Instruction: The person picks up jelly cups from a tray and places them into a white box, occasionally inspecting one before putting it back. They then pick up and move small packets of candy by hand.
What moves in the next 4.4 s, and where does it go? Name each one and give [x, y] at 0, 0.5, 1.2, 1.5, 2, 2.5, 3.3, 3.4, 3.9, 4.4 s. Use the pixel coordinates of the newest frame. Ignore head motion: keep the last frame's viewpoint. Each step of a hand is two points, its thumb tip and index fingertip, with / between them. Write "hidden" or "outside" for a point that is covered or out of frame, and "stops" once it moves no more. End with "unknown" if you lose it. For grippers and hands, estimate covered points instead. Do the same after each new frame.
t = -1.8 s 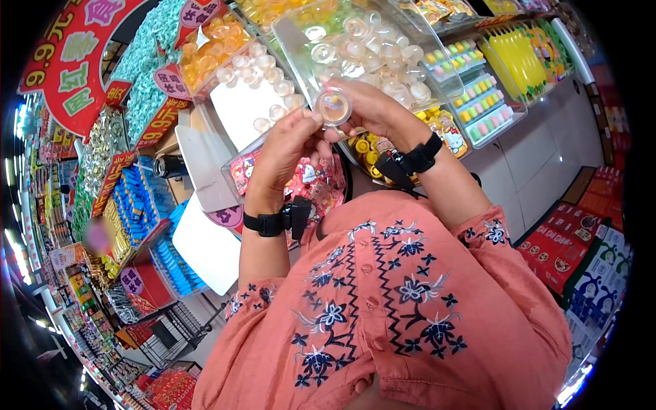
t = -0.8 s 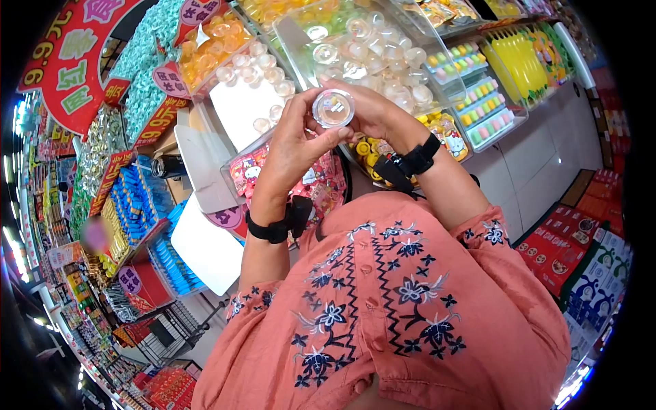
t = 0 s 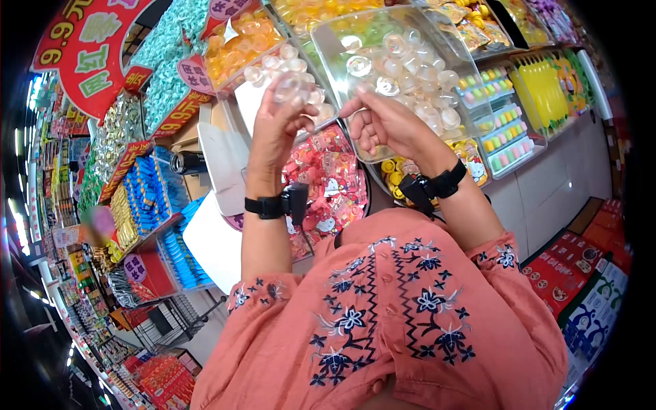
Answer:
clear pale pink jelly cup: [290, 90] [230, 72] [238, 89] stops
clear pale pink jelly cup: hidden hidden hidden hidden hidden hidden hidden hidden [397, 50] [390, 93]
left hand: [299, 97]/[292, 75] [223, 68]/[227, 63] [239, 85]/[238, 85] [240, 86]/[241, 86] [227, 88]/[231, 88] [254, 47]/[254, 43] [399, 45]/[388, 29] [394, 43]/[387, 26] [400, 46]/[387, 42] [377, 87]/[383, 86]
right hand: [362, 90]/[347, 115] [375, 83]/[358, 105] [378, 85]/[363, 106] [378, 87]/[362, 105] [387, 87]/[372, 103] [411, 96]/[392, 108] [467, 110]/[453, 111] [470, 112]/[454, 113] [457, 109]/[443, 108] [420, 96]/[401, 85]

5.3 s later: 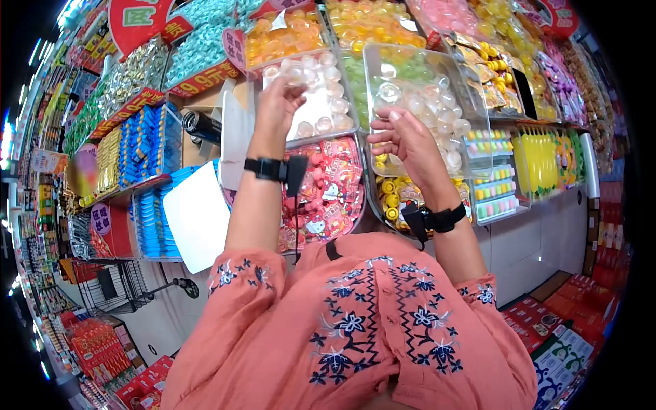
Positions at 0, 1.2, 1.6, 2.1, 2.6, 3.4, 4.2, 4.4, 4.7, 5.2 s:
clear pale pink jelly cup: [292, 79] [270, 94] hidden hidden hidden hidden hidden hidden hidden [272, 98]
clear pale pink jelly cup: [289, 67] [289, 67] [289, 67] [289, 67] [289, 67] [289, 67] [289, 67] [291, 62] [291, 56] [291, 33]
left hand: [286, 77]/[292, 75] [269, 91]/[268, 91] [295, 70]/[294, 76] [302, 62]/[307, 71] [304, 63]/[308, 69] [306, 62]/[308, 69] [291, 69]/[292, 76] [290, 68]/[296, 75] [290, 68]/[296, 74] [264, 67]/[266, 72]

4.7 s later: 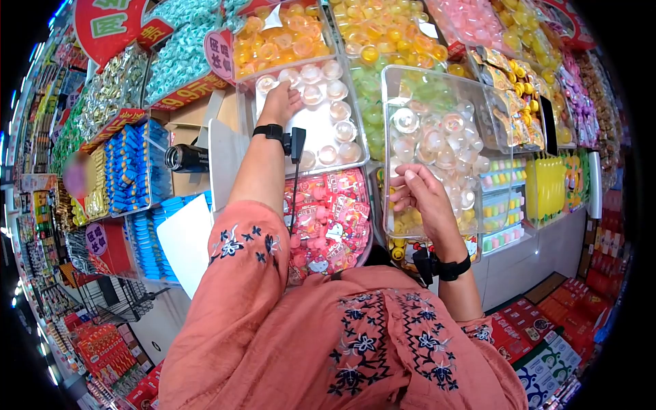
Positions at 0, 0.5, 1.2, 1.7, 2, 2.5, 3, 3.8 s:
clear pale pink jelly cup: hidden [267, 114] [267, 114] [267, 114] [267, 114] [268, 113] [265, 102] [252, 90]
clear pale pink jelly cup: [289, 77] [290, 90] stops
left hand: [288, 80]/[294, 86] [256, 80]/[259, 84] [261, 90]/[264, 93] [262, 88]/[265, 93] [267, 93]/[261, 98] [269, 110]/[269, 112] [260, 107]/[260, 105] [254, 93]/[255, 91]

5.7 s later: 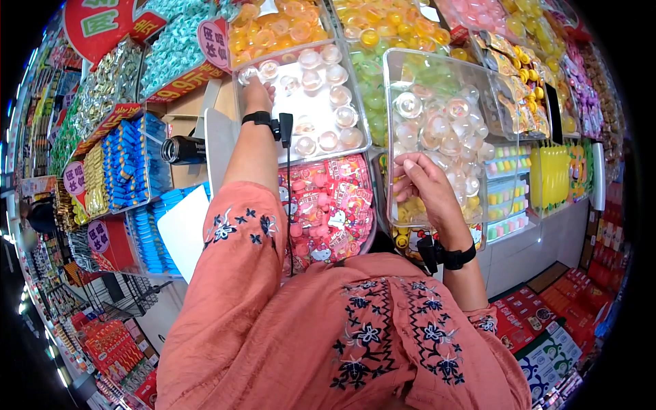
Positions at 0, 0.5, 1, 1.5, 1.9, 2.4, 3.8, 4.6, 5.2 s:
clear pale pink jelly cup: [288, 84] [288, 84] [285, 84] [288, 75] [288, 67] [289, 63] [302, 65] stops
left hand: [253, 74]/[264, 81] [254, 81]/[262, 83] [291, 78]/[284, 91] [288, 76]/[293, 84] [289, 73]/[295, 79] [289, 71]/[297, 76] [295, 104]/[286, 105] [255, 71]/[236, 68] [308, 59]/[294, 51]

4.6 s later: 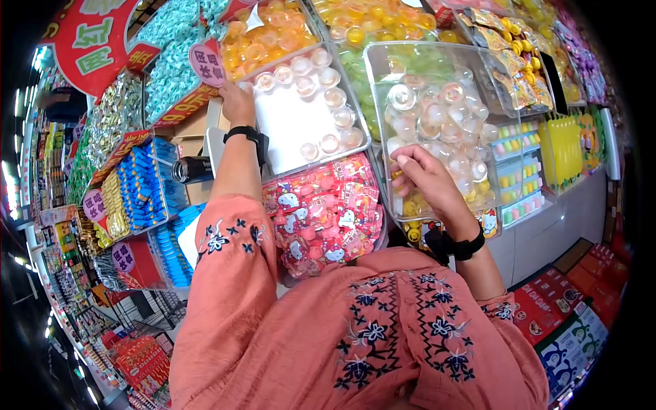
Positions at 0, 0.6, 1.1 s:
left hand: [250, 85]/[232, 85] [285, 71]/[274, 65] [405, 182]/[397, 163]
right hand: [402, 158]/[393, 158] [423, 154]/[415, 151] [484, 167]/[477, 153]

